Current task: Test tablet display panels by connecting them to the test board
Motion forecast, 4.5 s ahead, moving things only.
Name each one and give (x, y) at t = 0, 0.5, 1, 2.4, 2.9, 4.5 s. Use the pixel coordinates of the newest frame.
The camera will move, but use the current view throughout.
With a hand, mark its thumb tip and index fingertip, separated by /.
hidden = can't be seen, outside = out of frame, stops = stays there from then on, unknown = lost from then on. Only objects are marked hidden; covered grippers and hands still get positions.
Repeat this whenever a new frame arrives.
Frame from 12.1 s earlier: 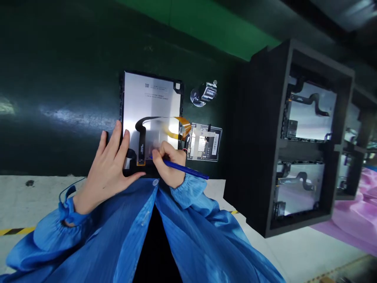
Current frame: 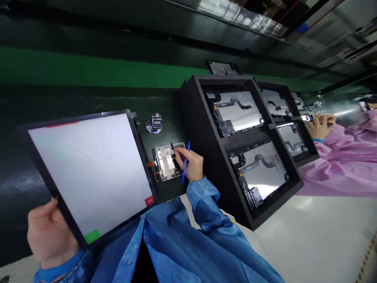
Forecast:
tablet display panel: hidden (88, 177) (113, 222) (112, 190) (113, 185) hidden
blue marker pen: (186, 162) (186, 162) (157, 179) (156, 178) (162, 138) (170, 135)
right hand: (177, 152)/(173, 151) (173, 152)/(169, 151) (140, 173)/(133, 176) (135, 177)/(143, 174) (157, 132)/(152, 110) (157, 126)/(158, 115)

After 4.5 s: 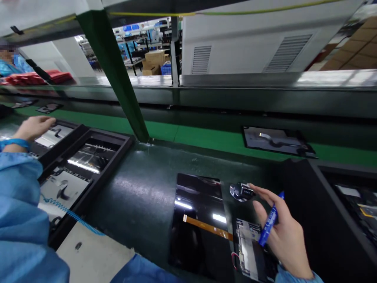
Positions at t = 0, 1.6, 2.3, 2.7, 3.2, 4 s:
tablet display panel: (198, 224) hidden (193, 206) stops
blue marker pen: (271, 220) (281, 257) (266, 257) (261, 254) (260, 256) (254, 257)
test board with orange ribbon cable: (252, 248) (256, 255) (264, 256) (273, 257) (276, 254) (270, 252)
right hand: (253, 201)/(253, 188) (251, 227)/(251, 227) (237, 227)/(235, 223) (234, 227)/(230, 223) (232, 226)/(227, 222) (223, 231)/(223, 233)

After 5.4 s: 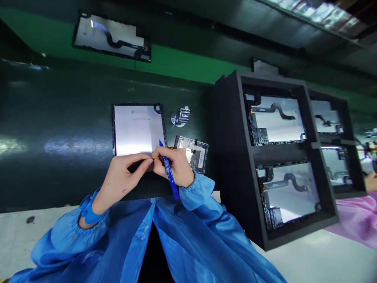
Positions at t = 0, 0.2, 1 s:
blue marker pen: (169, 171) (211, 174) (155, 193)
left hand: (149, 159)/(155, 160) (117, 155)/(113, 132) (101, 167)/(107, 147)
right hand: (154, 160)/(157, 165) (194, 153)/(185, 136) (126, 178)/(139, 187)

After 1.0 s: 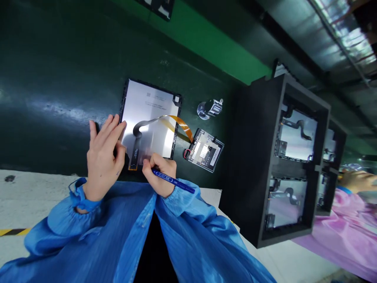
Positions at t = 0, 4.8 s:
tablet display panel: (150, 128) (119, 128)
blue marker pen: (173, 181) (218, 159)
left hand: (118, 142)/(128, 121) (101, 141)/(93, 141)
right hand: (145, 159)/(155, 171) (220, 143)/(215, 138)

